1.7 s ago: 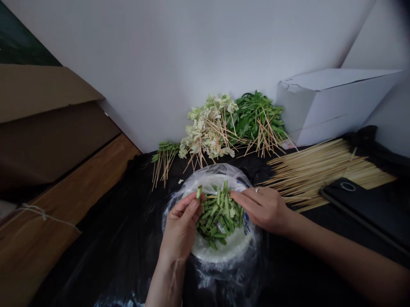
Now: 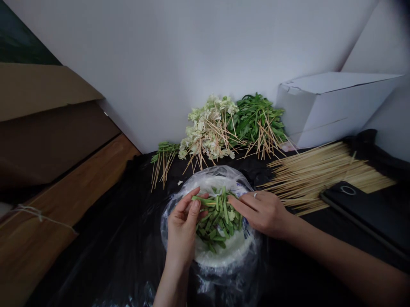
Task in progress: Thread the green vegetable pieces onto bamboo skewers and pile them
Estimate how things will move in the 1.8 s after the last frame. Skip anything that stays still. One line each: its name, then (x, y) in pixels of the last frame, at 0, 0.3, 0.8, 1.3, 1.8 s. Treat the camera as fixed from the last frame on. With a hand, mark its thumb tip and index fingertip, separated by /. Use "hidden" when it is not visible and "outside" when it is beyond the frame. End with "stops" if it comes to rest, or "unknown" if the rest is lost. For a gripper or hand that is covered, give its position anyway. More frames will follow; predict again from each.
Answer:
left hand: (199, 201)/(198, 191) (203, 206)/(199, 190) (202, 205)/(199, 194) (208, 205)/(204, 196) (201, 204)/(201, 197)

